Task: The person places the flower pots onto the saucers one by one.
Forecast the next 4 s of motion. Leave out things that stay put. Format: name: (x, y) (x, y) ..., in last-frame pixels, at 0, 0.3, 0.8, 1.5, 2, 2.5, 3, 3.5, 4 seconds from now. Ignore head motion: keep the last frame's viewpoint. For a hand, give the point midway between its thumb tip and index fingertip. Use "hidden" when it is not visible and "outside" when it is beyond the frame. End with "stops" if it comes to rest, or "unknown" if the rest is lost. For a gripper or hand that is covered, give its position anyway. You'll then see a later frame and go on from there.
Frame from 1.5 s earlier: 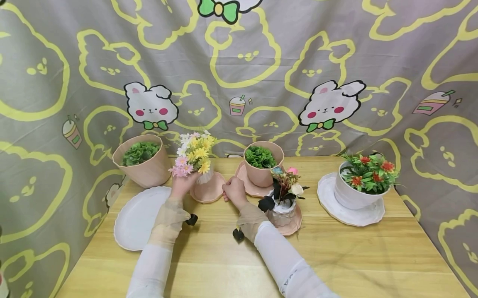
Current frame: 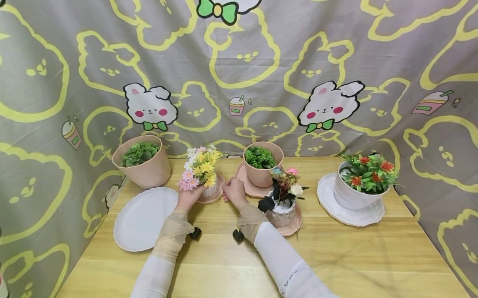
left hand: (202, 180) (203, 179) (204, 181) (184, 184) (167, 182) (140, 180) (117, 179) (114, 176) (112, 167)
right hand: (224, 188) (224, 188) (224, 187) (221, 186) (217, 188) (207, 197) (194, 208) (181, 215) (180, 217)

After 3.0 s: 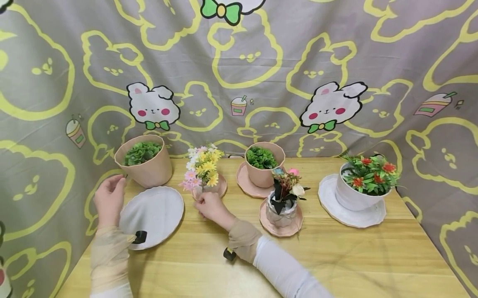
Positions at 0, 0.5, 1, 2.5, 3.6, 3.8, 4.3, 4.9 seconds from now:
large beige pot with green plant: (146, 161) (146, 161) (146, 161) (145, 161) (146, 157) (145, 157) (142, 162) (136, 180)
left hand: (119, 177) (116, 175) (114, 166) (117, 163) (113, 159) (112, 158) (108, 160) (100, 175)
right hand: (196, 208) (183, 215) stops

